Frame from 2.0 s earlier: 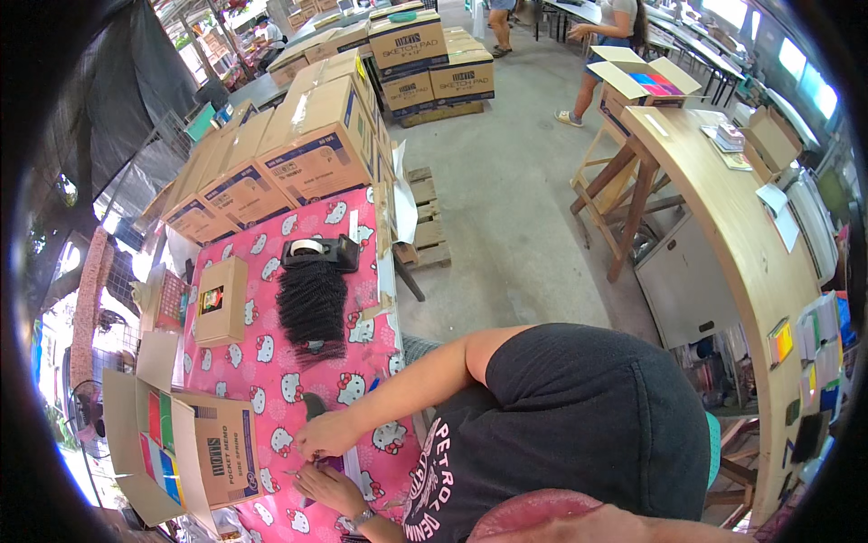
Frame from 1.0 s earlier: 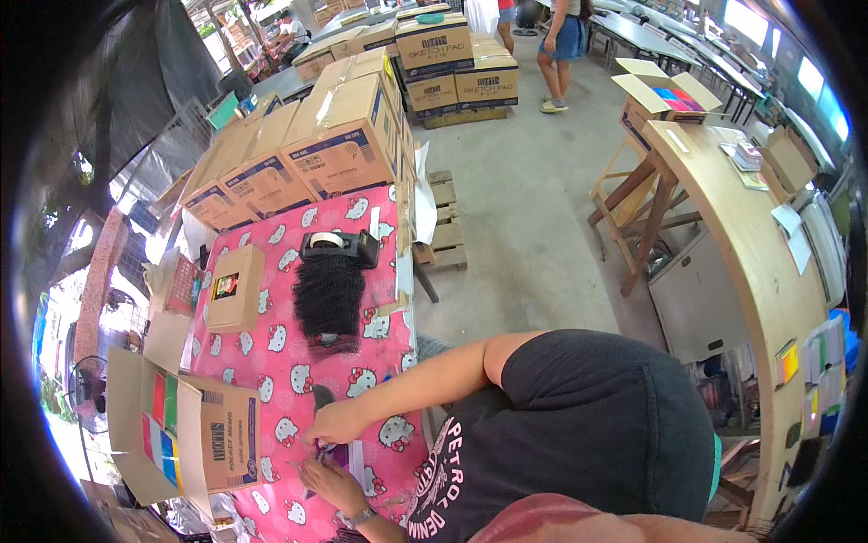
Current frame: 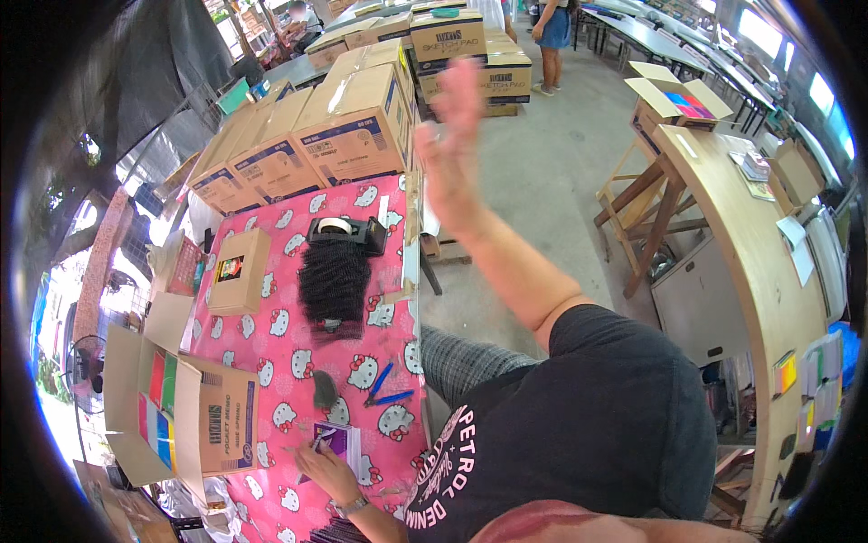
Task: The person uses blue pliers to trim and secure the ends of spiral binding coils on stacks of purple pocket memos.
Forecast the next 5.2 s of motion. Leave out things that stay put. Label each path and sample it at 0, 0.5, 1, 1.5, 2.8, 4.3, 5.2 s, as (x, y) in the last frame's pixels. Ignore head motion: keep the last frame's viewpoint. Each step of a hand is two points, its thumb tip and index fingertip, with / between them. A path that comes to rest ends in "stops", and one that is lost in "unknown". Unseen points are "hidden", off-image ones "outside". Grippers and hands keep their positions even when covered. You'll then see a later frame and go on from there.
dark green flat stone: (324, 390) (324, 390) (324, 390) (324, 390) (324, 390) (328, 391) (321, 426)
right hand: (420, 132)/(468, 67) (596, 95)/(612, 91) (621, 32)/(629, 32) (619, 27)/(635, 30) (388, 57)/(379, 53) (353, 409)/(324, 388) (316, 421)/(309, 427)

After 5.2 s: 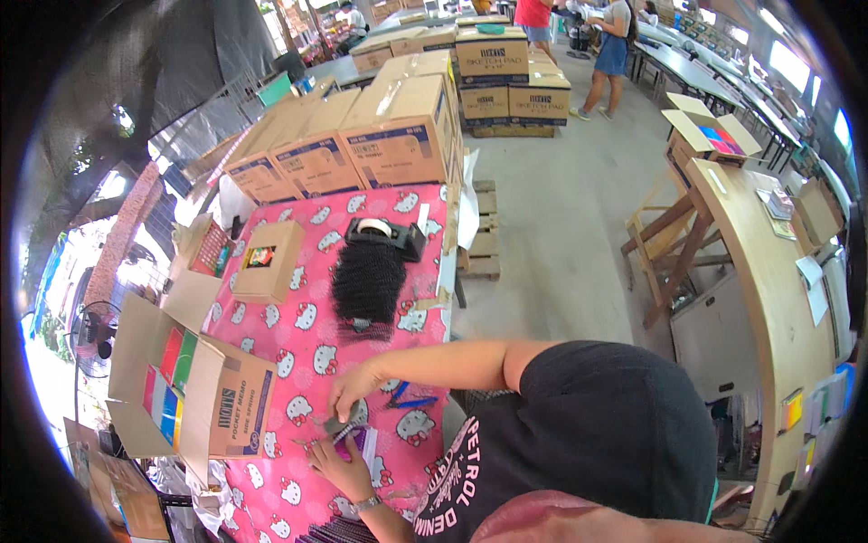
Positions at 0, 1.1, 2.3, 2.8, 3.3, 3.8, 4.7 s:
dark green flat stone: (338, 422) (326, 436) stops
left hand: (350, 440)/(331, 440) (341, 449)/(322, 449) (332, 453)/(318, 447) stops
right hand: (337, 416)/(328, 422) (330, 440)/(322, 442) (326, 433)/(319, 435) (329, 443)/(331, 441) stops

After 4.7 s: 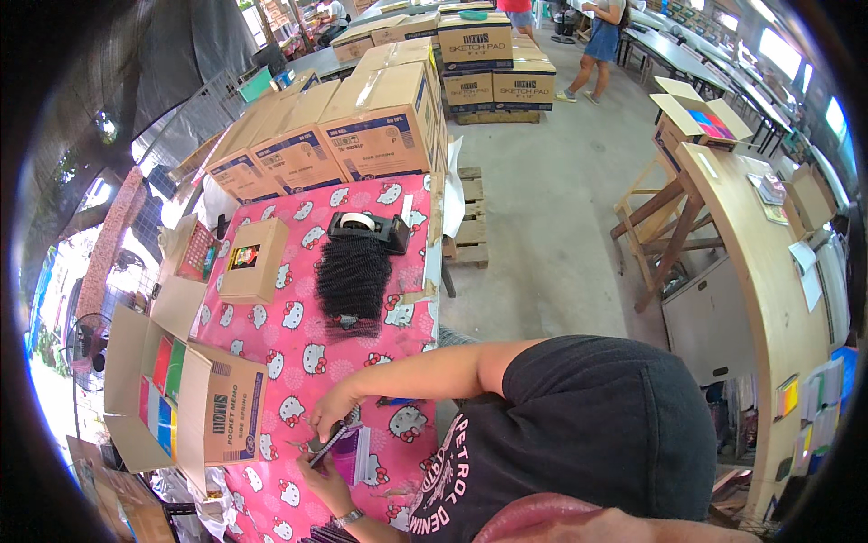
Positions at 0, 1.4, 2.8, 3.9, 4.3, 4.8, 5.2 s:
dark green flat stone: (324, 438) (487, 38) (587, 85) (339, 345) (342, 345) (364, 374) (357, 362)
left hand: (327, 454)/(312, 454) (325, 452)/(310, 451) (322, 454)/(308, 449) (315, 456)/(312, 454) (313, 456)/(311, 454) stops
right hand: (325, 445)/(325, 442) (485, 83)/(579, 20) (620, 102)/(599, 68) (347, 354)/(340, 343) (351, 356)/(348, 346) (371, 386)/(361, 364) (364, 377)/(349, 356)

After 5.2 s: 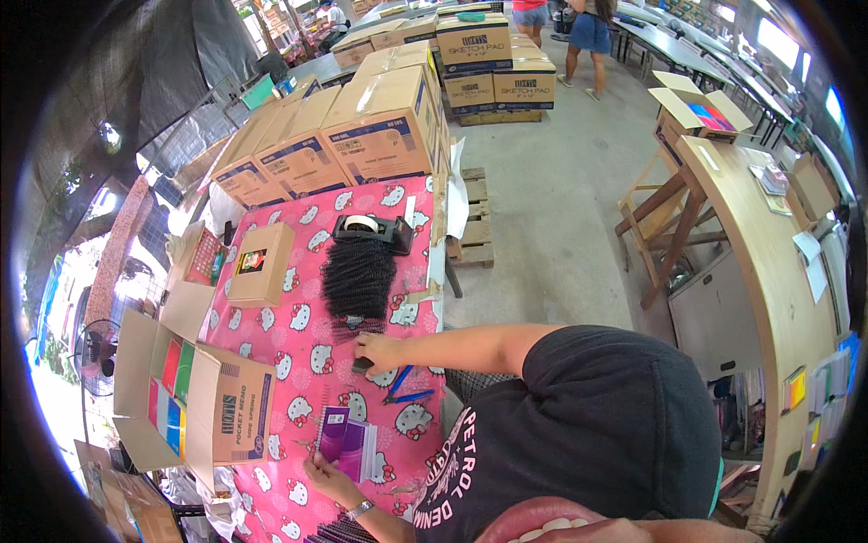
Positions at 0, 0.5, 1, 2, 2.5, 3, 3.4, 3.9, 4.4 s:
blue-handled pliers: (401, 391) (401, 391) (401, 391) (401, 396) (378, 431) (344, 460) (339, 467) (341, 470) (351, 477)
left hand: (315, 455)/(313, 454) (313, 455)/(309, 453) (312, 459)/(307, 458) (316, 464)/(313, 463) (317, 465)/(315, 464) (326, 468)/(319, 465) (338, 466)/(335, 464) (338, 458)/(329, 454) (343, 461)/(328, 456)
right hand: (370, 377)/(355, 357) (403, 411)/(376, 390) (414, 410)/(380, 389) (414, 408)/(389, 389) (398, 442)/(367, 424) (361, 464)/(329, 451) (367, 455)/(338, 449) (370, 451)/(345, 442) (361, 448)/(359, 454)

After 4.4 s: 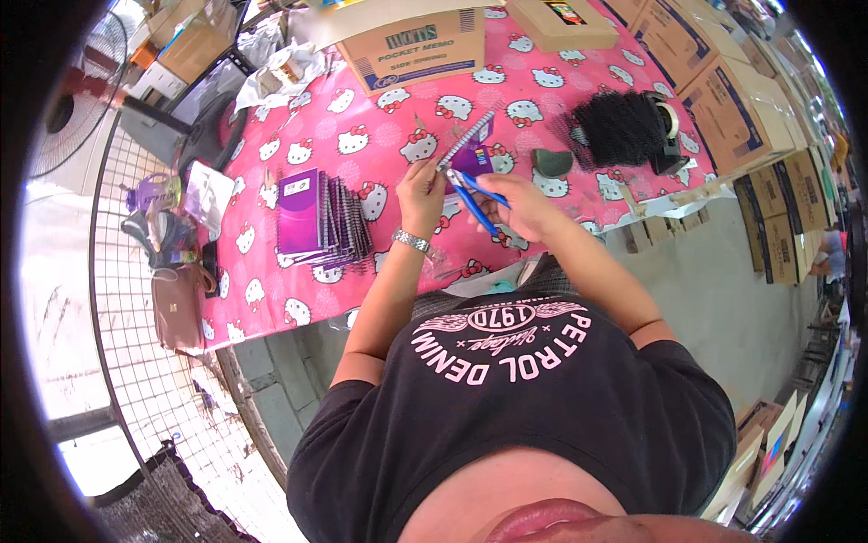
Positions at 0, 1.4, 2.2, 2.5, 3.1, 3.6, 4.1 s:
blue-handled pliers: (472, 195) (616, 233) stops
purple pocket memo: (467, 145) (372, 210) stops
purple pocket memo: hidden (452, 172) (451, 164) (461, 166) (473, 173) (473, 170) (474, 165)
black spiral binding coil: hidden hidden (470, 150) (471, 153) (474, 165) stops
left hand: (438, 174)/(439, 155) (456, 195)/(462, 175) (450, 157)/(448, 142) (463, 165)/(459, 153) (478, 170)/(470, 162) stops
right hand: (479, 190)/(463, 189) (558, 141)/(558, 142) (482, 155)/(479, 134) (489, 149)/(481, 135) (488, 170)/(481, 162) (488, 178)/(482, 165) (488, 182)/(480, 168)

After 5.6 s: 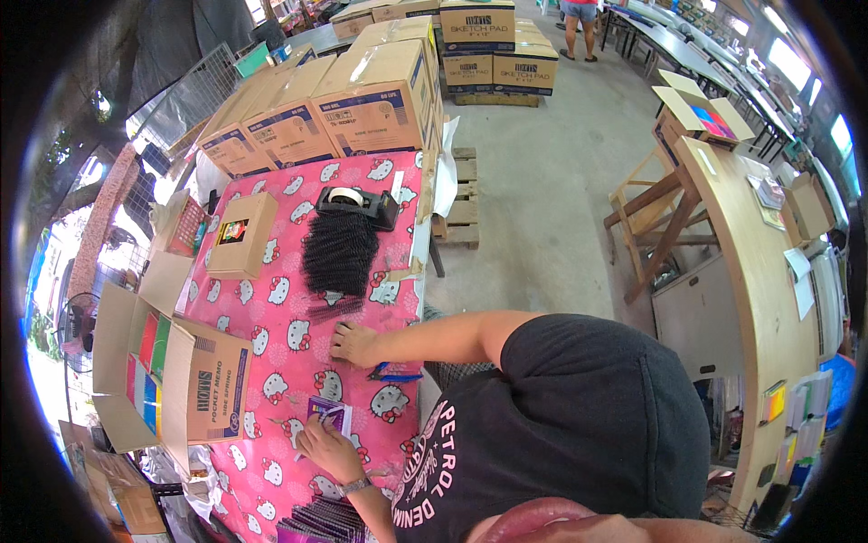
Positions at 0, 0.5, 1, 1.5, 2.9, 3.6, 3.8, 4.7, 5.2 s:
dark green flat stone: (345, 349) (345, 349) (345, 349) (345, 349) (345, 349) (345, 349) (343, 351) (302, 405) (303, 412)
left hand: (325, 423)/(315, 418) (327, 424)/(316, 422) (327, 425)/(317, 423) (321, 423)/(313, 420) (321, 426)/(311, 423) (321, 428)/(312, 423) (322, 427)/(307, 428) (325, 420)/(302, 422) (321, 422)/(296, 426)

